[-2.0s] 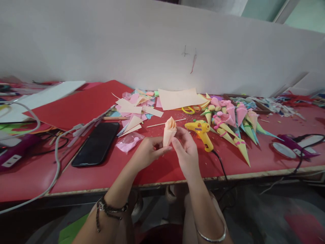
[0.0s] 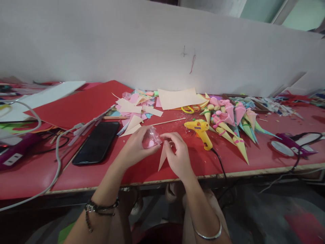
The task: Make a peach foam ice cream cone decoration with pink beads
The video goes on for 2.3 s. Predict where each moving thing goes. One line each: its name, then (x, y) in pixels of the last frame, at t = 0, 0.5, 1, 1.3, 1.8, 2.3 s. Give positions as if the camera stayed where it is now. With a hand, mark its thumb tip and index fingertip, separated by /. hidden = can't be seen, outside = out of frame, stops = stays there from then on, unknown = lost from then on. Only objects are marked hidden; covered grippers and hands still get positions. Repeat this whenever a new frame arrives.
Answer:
clear plastic bag of pink clay: (151, 139) (155, 141) (156, 150) (158, 150) (158, 151) (156, 142)
left hand: (158, 144)/(154, 129) (156, 145)/(162, 129) (159, 148)/(166, 136) (159, 147)/(168, 138) (160, 147)/(170, 135) (161, 143)/(164, 126)
right hand: (167, 143)/(159, 138) (164, 143)/(156, 142) (159, 153)/(155, 158) (154, 153)/(152, 156) (157, 153)/(154, 151) (171, 137)/(172, 138)

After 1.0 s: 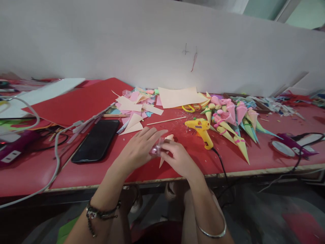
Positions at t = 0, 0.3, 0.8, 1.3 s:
clear plastic bag of pink clay: (156, 148) (158, 149) (158, 150) (156, 141)
left hand: (159, 147)/(166, 135) (159, 146)/(169, 136) (160, 145)/(170, 134) (162, 141)/(164, 125)
right hand: (159, 152)/(155, 156) (154, 152)/(152, 154) (157, 152)/(154, 150) (171, 136)/(172, 136)

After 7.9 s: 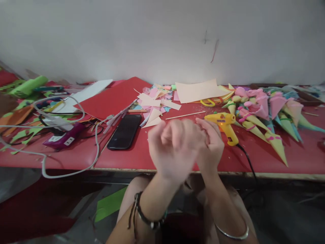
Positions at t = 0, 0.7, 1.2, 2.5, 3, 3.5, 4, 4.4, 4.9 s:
peach foam ice cream cone: (186, 136) (186, 136) (186, 136) (186, 136) (185, 133) (185, 130) (182, 128) stops
small pink clay bead: hidden hidden hidden (192, 126) (188, 126) (201, 121) (196, 124) (194, 125) (191, 126)
left hand: (160, 119)/(172, 130) (151, 115)/(167, 104) (148, 116)/(167, 108) (186, 129)/(189, 125) (186, 136)/(184, 131) (181, 135)/(182, 122) (181, 132)/(181, 125) stops
right hand: (203, 131)/(194, 119) (158, 148)/(165, 122) (157, 150)/(165, 122) (193, 125)/(190, 122) (188, 126)/(186, 123) (201, 123)/(199, 118) (197, 125)/(196, 121) (196, 127)/(193, 121) (193, 128)/(190, 123)

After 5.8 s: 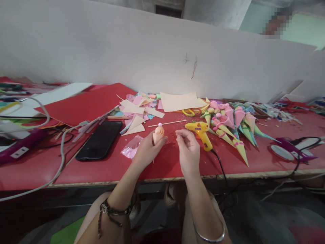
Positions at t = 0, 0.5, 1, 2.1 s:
peach foam ice cream cone: (158, 137) (166, 154) stops
clear plastic bag of pink clay: (132, 147) (139, 143) (146, 138) (161, 134)
left hand: (166, 137)/(162, 140) (156, 135)/(146, 123) (151, 142)/(148, 126) unknown
right hand: (179, 136)/(176, 133) (179, 136)/(175, 136) (171, 140)/(166, 139) (164, 141)/(160, 136)

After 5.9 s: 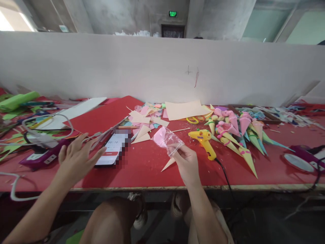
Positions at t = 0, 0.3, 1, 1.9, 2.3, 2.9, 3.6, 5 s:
peach foam ice cream cone: (170, 162) (170, 162) (170, 162) (170, 162) (170, 162) (170, 162) (170, 162) (171, 145)
clear plastic bag of pink clay: (167, 140) (164, 141) (162, 144) (163, 141) (164, 141) (164, 142) (156, 138) (156, 143)
small pink clay bead: hidden hidden (182, 146) hidden hidden hidden hidden (176, 134)
left hand: (104, 148)/(101, 138) (160, 139)/(161, 137) (163, 143)/(163, 153) (165, 145)/(165, 156) (164, 143)/(164, 156) (165, 145)/(166, 152) (156, 138)/(156, 143) (175, 146)/(176, 152)
right hand: (170, 148)/(167, 147) (167, 149)/(164, 148) (166, 152)/(161, 152) (169, 150)/(166, 156) (168, 151)/(165, 155) (166, 153)/(163, 152) (174, 146)/(173, 147) (191, 141)/(186, 141)

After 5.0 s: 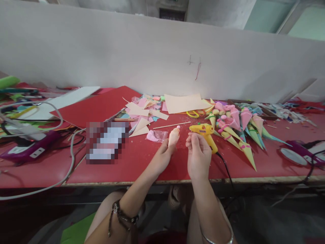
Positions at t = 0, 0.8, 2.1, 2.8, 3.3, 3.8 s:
left hand: (177, 140)/(177, 146) (174, 140)/(181, 140) (175, 141)/(179, 149) (174, 142)/(180, 139) (175, 143)/(181, 134) (175, 144)/(180, 133)
right hand: (194, 135)/(189, 135) (178, 139)/(176, 136) (178, 140)/(178, 138) (180, 141)/(178, 139) stops

